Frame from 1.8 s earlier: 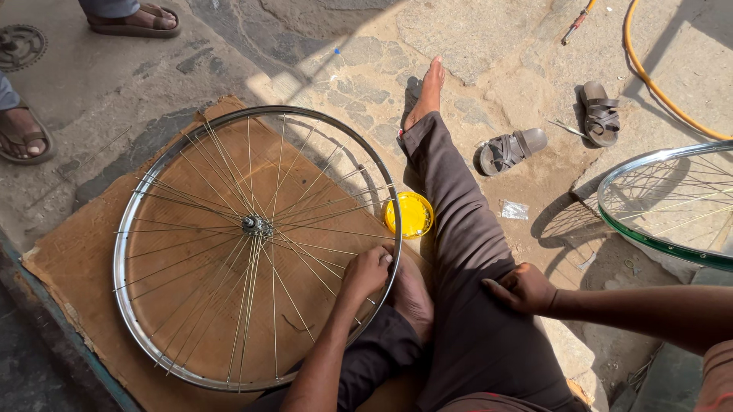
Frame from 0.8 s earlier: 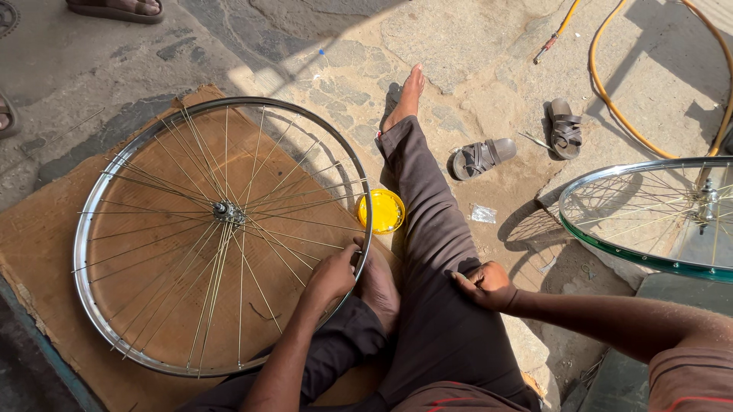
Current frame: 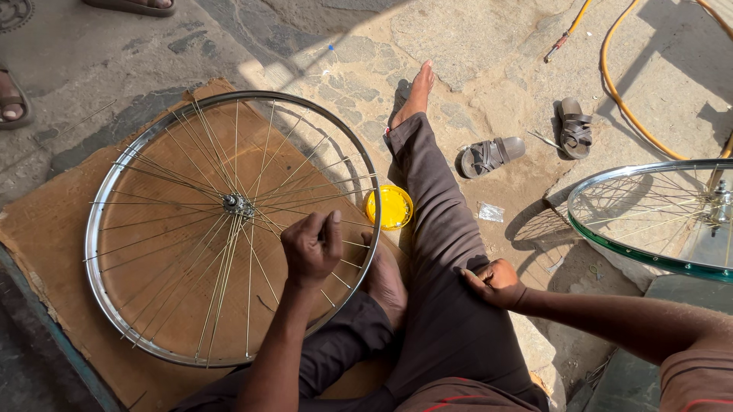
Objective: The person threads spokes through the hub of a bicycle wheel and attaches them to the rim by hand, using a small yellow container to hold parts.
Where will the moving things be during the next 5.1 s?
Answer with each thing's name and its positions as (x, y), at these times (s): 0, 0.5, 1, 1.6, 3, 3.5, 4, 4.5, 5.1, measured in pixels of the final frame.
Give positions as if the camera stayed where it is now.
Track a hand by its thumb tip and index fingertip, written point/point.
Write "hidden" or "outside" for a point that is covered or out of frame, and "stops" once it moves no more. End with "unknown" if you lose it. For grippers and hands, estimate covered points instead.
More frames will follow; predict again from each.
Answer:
left hand: (337, 214)/(330, 227) (324, 216)/(323, 236) (332, 243)/(328, 257) (349, 263)/(342, 273) (334, 260)/(338, 278) (329, 259)/(334, 278) (327, 256)/(333, 273) (266, 286)/(320, 250) (176, 327)/(200, 312)

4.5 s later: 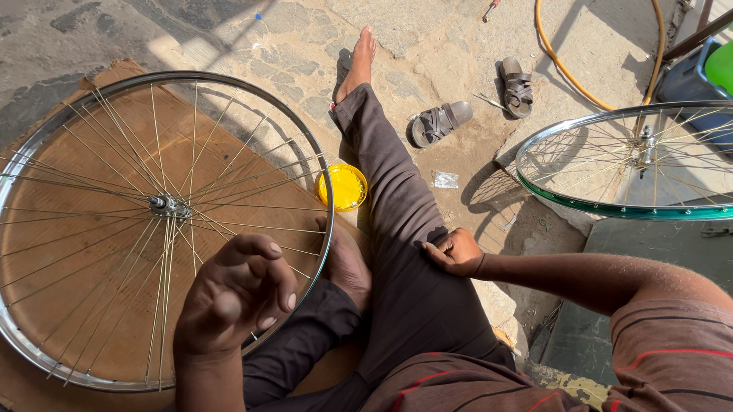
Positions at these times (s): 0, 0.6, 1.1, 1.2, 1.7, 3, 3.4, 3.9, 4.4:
silver spoked bicycle wheel: (164, 220) (164, 220) (175, 259) (176, 257) (171, 218) (173, 215) (169, 228) (168, 231) (173, 225)
left hand: (201, 296)/(264, 247) (94, 359)/(124, 337) (297, 267)/(293, 261) (303, 269)/(300, 266) (311, 268)/(309, 270) (296, 287)/(289, 300) (239, 254)/(232, 256) (229, 245)/(232, 254) (233, 249)/(229, 242)
right hand: (426, 248)/(452, 260) (423, 238)/(446, 253) (423, 232)/(446, 249) (423, 231)/(446, 248) (410, 238)/(431, 248) (321, 277)/(320, 265) (291, 334)/(280, 319) (236, 259)/(241, 262) (206, 201)/(204, 194)

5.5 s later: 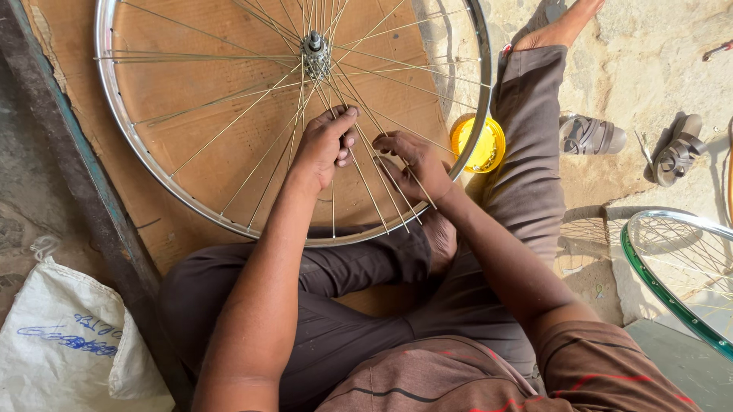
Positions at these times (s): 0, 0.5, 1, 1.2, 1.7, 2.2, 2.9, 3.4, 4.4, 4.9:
silver spoked bicycle wheel: (300, 66) (300, 68) (284, 62) (296, 58) (291, 80) (316, 53) (315, 52) (287, 102) (252, 151) (253, 151)
left hand: (353, 113)/(356, 119) (352, 112)/(360, 127) (365, 151)/(366, 155) (365, 155)/(364, 159) (364, 156)/(363, 159) (397, 193)/(395, 188) (406, 184)/(400, 173) (395, 170)/(387, 158) (370, 156)/(366, 142) (370, 153)/(363, 141)
right hand: (375, 164)/(375, 147) (440, 129)/(418, 130) (535, 121)/(534, 111) (491, 135)/(489, 128) (460, 134)/(458, 121) (496, 135)/(493, 127) (408, 239)/(409, 226) (397, 212)/(399, 204) (403, 183)/(399, 177) (395, 176)/(388, 172)

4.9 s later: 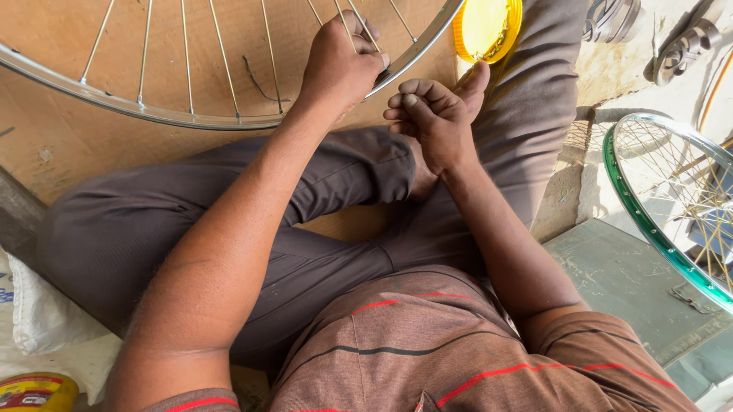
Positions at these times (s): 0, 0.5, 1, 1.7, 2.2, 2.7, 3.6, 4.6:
silver spoked bicycle wheel: (212, 40) (213, 35) (215, 22) outside outside outside outside outside
left hand: (382, 58)/(373, 39) (384, 58)/(376, 37) (388, 60)/(381, 38) (404, 64)/(390, 44) (399, 67)/(385, 47) (400, 69)/(386, 48) (391, 81)/(377, 61) (370, 85)/(365, 89)
right hand: (410, 94)/(401, 88) (402, 83)/(416, 65) (397, 79)/(408, 76) (400, 83)/(413, 78) (516, 28)/(526, 18) (498, 23)/(512, 16) (486, 56)/(484, 54) (428, 92)/(422, 89)

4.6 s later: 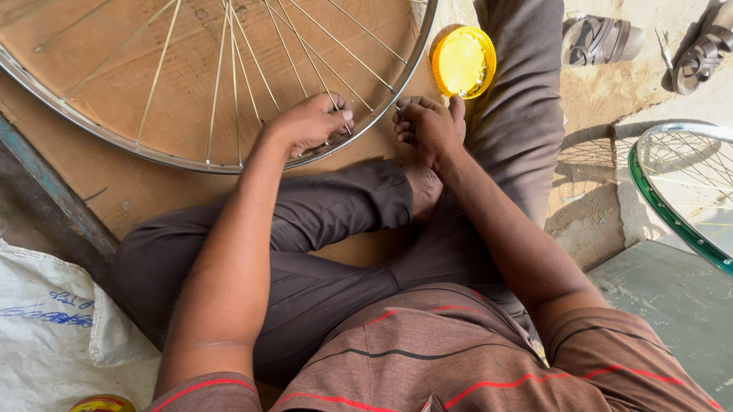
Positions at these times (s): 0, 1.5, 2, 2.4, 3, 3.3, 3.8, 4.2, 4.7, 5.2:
silver spoked bicycle wheel: (218, 48) (220, 17) (216, 17) outside (227, 3) (229, 5) (228, 7) (231, 10) (231, 14) (231, 28)
left hand: (351, 114)/(350, 119) (352, 105)/(337, 98) (366, 110)/(352, 116) (361, 118)/(353, 123) (358, 126)/(354, 119) (359, 121)/(356, 118) (365, 119)/(353, 125) (362, 123)/(355, 118) (363, 123)/(357, 118) (356, 114)/(356, 109)
right hand: (404, 110)/(398, 109) (366, 129)/(368, 127) (363, 135)/(365, 128) (361, 139)/(363, 133) (365, 136)/(367, 131) (365, 135)/(366, 131) (364, 139)/(367, 131) (365, 137)/(367, 130) stops

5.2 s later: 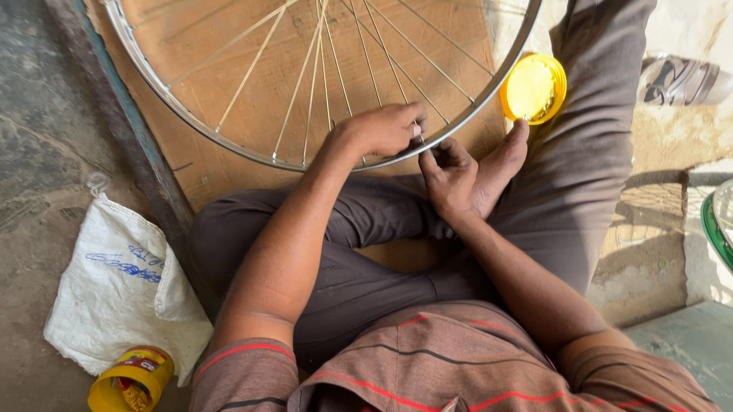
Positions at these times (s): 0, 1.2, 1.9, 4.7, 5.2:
silver spoked bicycle wheel: (321, 40) (306, 83) (302, 78) (341, 48) (332, 50)
left hand: (418, 132)/(418, 128) (420, 126)/(412, 124) (427, 124)/(412, 125) (373, 40)/(380, 42) (407, 55)/(411, 63)
right hand: (423, 149)/(425, 145) (424, 142)/(427, 137) (420, 146)/(425, 142) outside (417, 191)/(411, 179)

